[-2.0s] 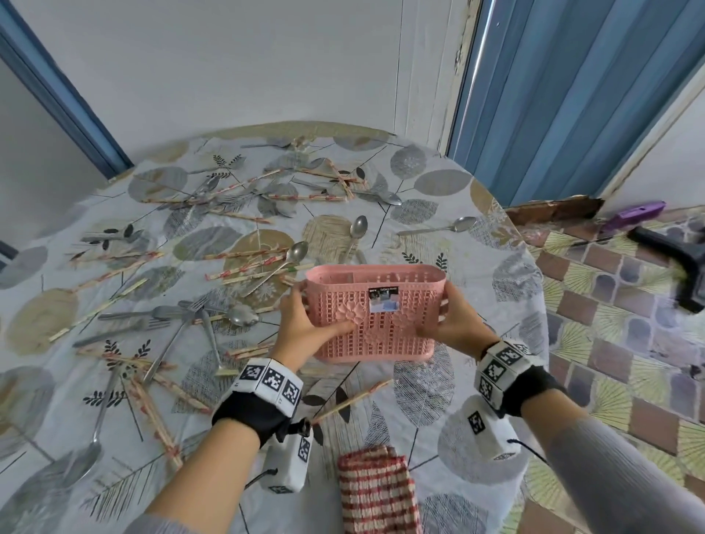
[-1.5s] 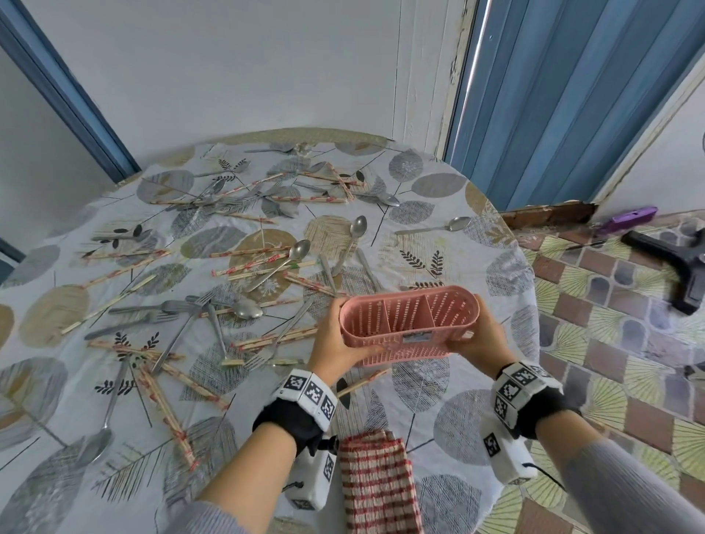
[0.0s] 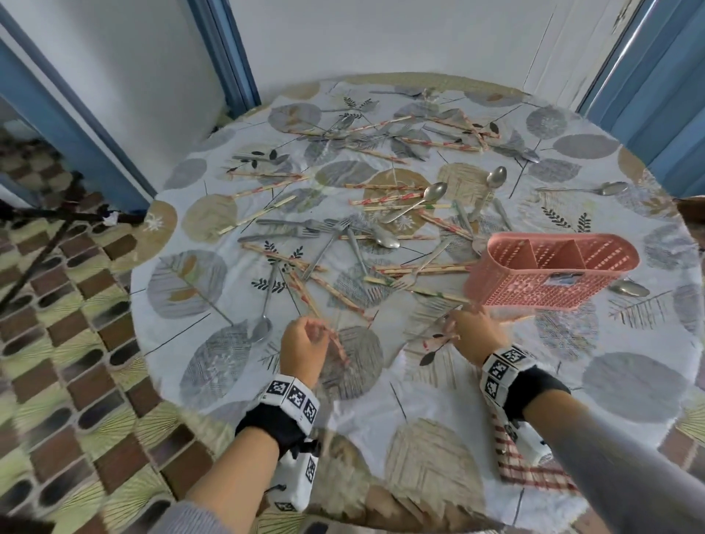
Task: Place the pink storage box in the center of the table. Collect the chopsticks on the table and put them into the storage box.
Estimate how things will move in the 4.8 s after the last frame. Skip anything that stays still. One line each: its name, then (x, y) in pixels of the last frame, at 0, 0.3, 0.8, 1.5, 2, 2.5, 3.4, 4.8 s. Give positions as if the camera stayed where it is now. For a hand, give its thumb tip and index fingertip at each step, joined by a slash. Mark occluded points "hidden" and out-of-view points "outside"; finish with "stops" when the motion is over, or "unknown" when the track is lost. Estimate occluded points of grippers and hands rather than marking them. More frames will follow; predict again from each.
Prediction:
red-printed wrapped chopsticks: (314, 312) (312, 311) (303, 311) (363, 275) (544, 167) (627, 186) (581, 236) (581, 236)
red-printed wrapped chopsticks: (485, 328) (432, 323) (403, 312) (435, 300) (623, 215) (679, 207) (613, 224) (613, 224)
red-printed wrapped chopsticks: (305, 303) (305, 303) (305, 303) (305, 303) (305, 303) (305, 303) (305, 303) (332, 258)
green-printed wrapped chopsticks: (416, 290) (416, 290) (416, 290) (416, 290) (416, 290) (416, 290) hidden (377, 261)
left hand: (326, 331)/(323, 326) (324, 313)/(310, 309) (318, 318)/(305, 318) (362, 296)/(361, 301) (562, 170)/(562, 164) (657, 178)/(644, 166) (449, 257)/(449, 239) (330, 275)/(343, 284)
right hand: (455, 333)/(444, 326) (415, 322)/(411, 316) (397, 308)/(394, 307) (443, 306)/(437, 304) (634, 185)/(622, 193) outside (482, 251)/(467, 252) (390, 272)/(391, 284)

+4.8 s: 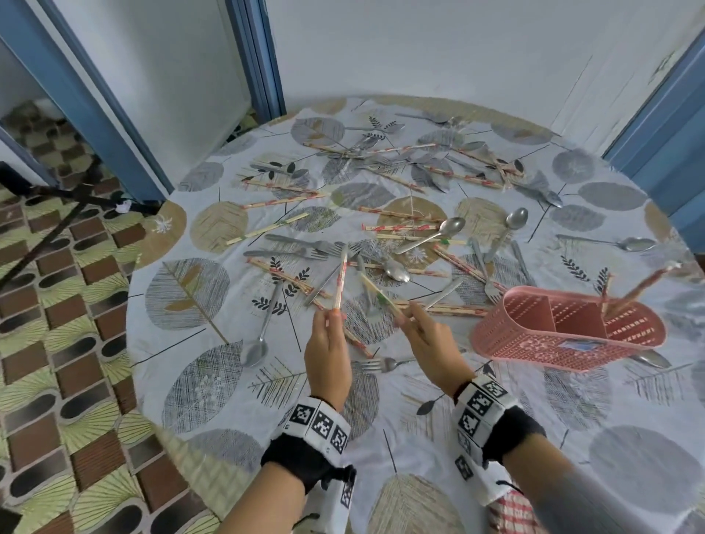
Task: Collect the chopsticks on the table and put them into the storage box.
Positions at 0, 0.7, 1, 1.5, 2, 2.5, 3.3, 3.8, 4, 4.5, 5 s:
red-printed wrapped chopsticks: (339, 288) (696, 231) outside outside hidden hidden hidden hidden hidden hidden hidden
green-printed wrapped chopsticks: (386, 301) outside outside (702, 284) (691, 313) (680, 342) stops
small bunch of wrapped chopsticks: (350, 336) (350, 336) (350, 336) (350, 336) (350, 336) (350, 336) (341, 328) (324, 314) (338, 312) (311, 311) (325, 310)
bunch of red-printed wrapped chopsticks: (446, 310) (446, 310) (446, 310) (446, 310) (446, 310) (439, 310) (430, 309) (404, 305) (391, 306) (381, 321) (385, 320)
left hand: (335, 311)/(347, 320) (660, 255)/(648, 224) outside (684, 275)/(676, 268) (633, 299)/(637, 271) (389, 336)/(386, 323) (343, 317)/(327, 315) (317, 317)/(325, 325) (330, 318)/(338, 333) (309, 321)/(314, 321) (324, 322)/(327, 324)
right hand: (398, 315)/(397, 326) outside outside (691, 292)/(682, 287) (693, 307)/(673, 260) (436, 324)/(423, 321) (405, 304)/(407, 302) (387, 294)/(388, 294) (384, 291)/(375, 290) (409, 314)/(397, 307) (404, 328)/(406, 325)

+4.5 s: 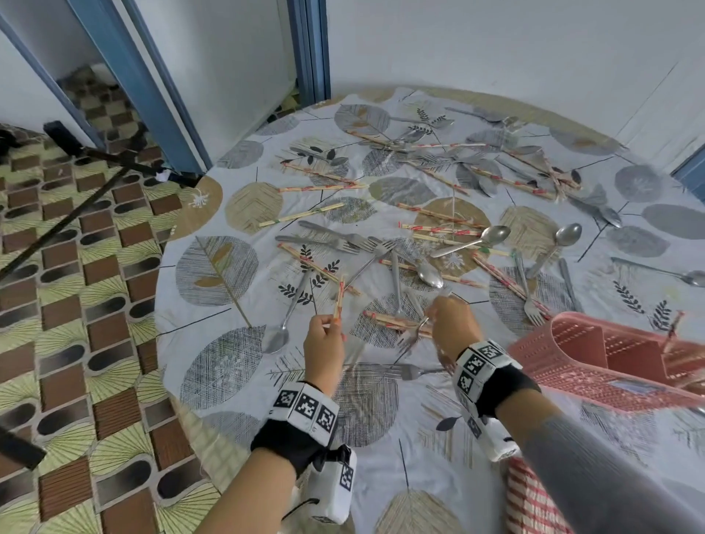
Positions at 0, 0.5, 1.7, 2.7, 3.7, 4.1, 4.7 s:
small bunch of wrapped chopsticks: (338, 306) (352, 307) (323, 297) (324, 287) (305, 273) (302, 260) (269, 224)
bunch of red-printed wrapped chopsticks: (408, 326) (413, 325) (382, 323) (412, 334) (393, 263) (386, 257) (392, 243)
left hand: (335, 317)/(340, 317) (350, 319)/(353, 322) (320, 312)/(323, 314) (332, 302)/(335, 304) (311, 278)/(309, 283) (325, 261)/(315, 273) (285, 240)/(279, 231)
right hand: (440, 323)/(427, 313) (432, 337)/(434, 334) (376, 323)/(388, 328) (409, 354)/(398, 352) (396, 281)/(386, 291) (388, 275)/(384, 283) (395, 262)/(387, 269)

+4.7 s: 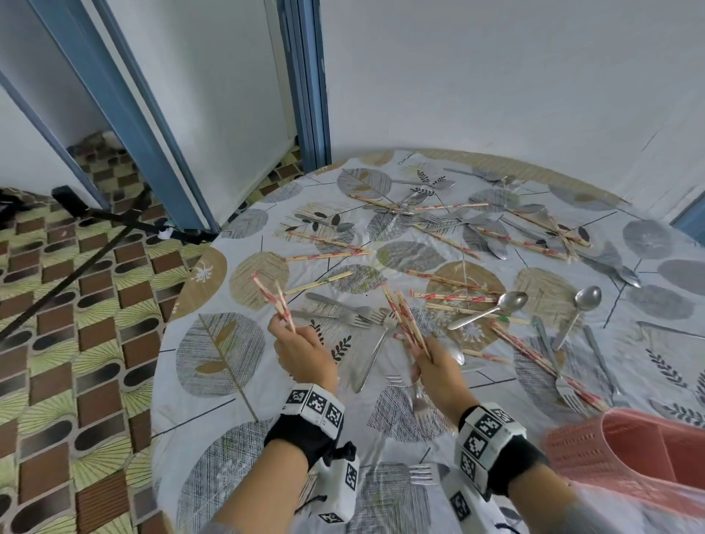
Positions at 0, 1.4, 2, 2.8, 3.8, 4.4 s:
small bunch of wrapped chopsticks: (278, 305) outside outside outside hidden hidden
bunch of red-printed wrapped chopsticks: (410, 325) outside outside outside outside outside
left hand: (296, 325)/(289, 315) outside outside outside outside (595, 247)/(587, 249)
right hand: (415, 345)/(406, 352) outside outside outside outside (619, 228)/(603, 232)

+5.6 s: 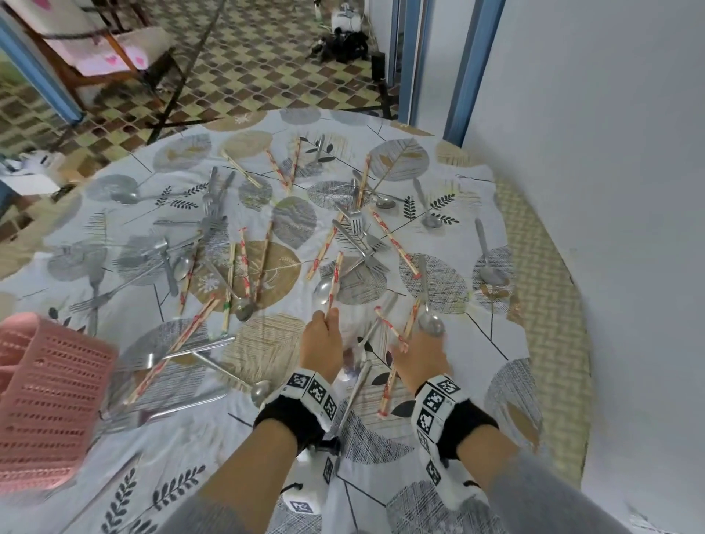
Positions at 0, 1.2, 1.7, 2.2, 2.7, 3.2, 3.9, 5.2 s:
bunch of red-printed wrapped chopsticks: (334, 286) (189, 326) (193, 300) (117, 248) outside outside outside hidden
bunch of red-printed wrapped chopsticks: (399, 347) (259, 339) (255, 342) (232, 317) (37, 355) outside outside hidden
left hand: (333, 310)/(333, 328) (171, 344)/(174, 345) (177, 322)/(173, 324) (102, 279)/(126, 295) outside outside outside outside
right hand: (395, 340)/(403, 346) (262, 362)/(260, 372) (251, 363)/(254, 372) (233, 341)/(232, 362) (11, 365)/(37, 391) outside outside outside

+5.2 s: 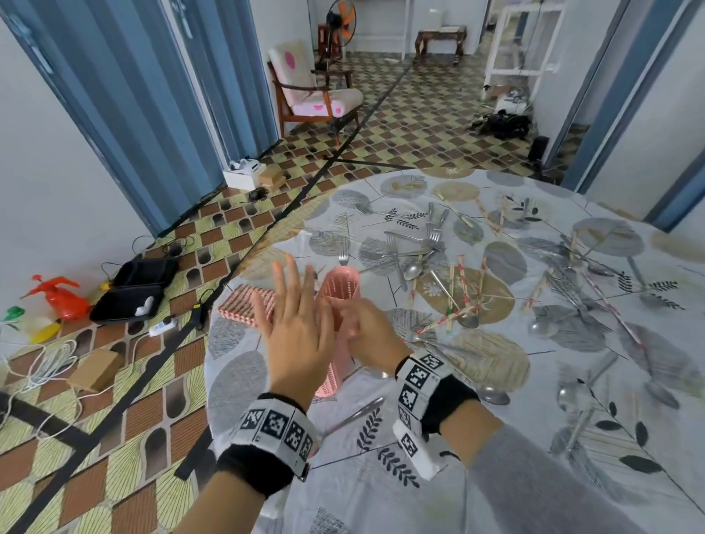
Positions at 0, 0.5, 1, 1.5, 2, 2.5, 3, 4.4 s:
bunch of red and green wrapped chopsticks: hidden (462, 307) (453, 314) (447, 264) (451, 289) (466, 284) (431, 270) (287, 316)
bunch of red-printed wrapped chopsticks: (481, 284) (481, 284) (485, 277) (478, 264) (470, 267) (515, 259) (515, 258) (339, 295)
left hand: (322, 299)/(311, 264) (443, 303)/(445, 295) (442, 316)/(439, 319) (443, 277)/(441, 273) (455, 306)/(452, 307) (469, 287)/(452, 288) (445, 303)/(439, 293) (292, 319)/(293, 308)
right hand: (338, 328)/(327, 307) (480, 302)/(475, 305) (477, 290)/(486, 302) (488, 286)/(487, 273) (474, 284)/(476, 286) (519, 289)/(518, 286) (520, 286)/(514, 292) (322, 313)/(323, 300)

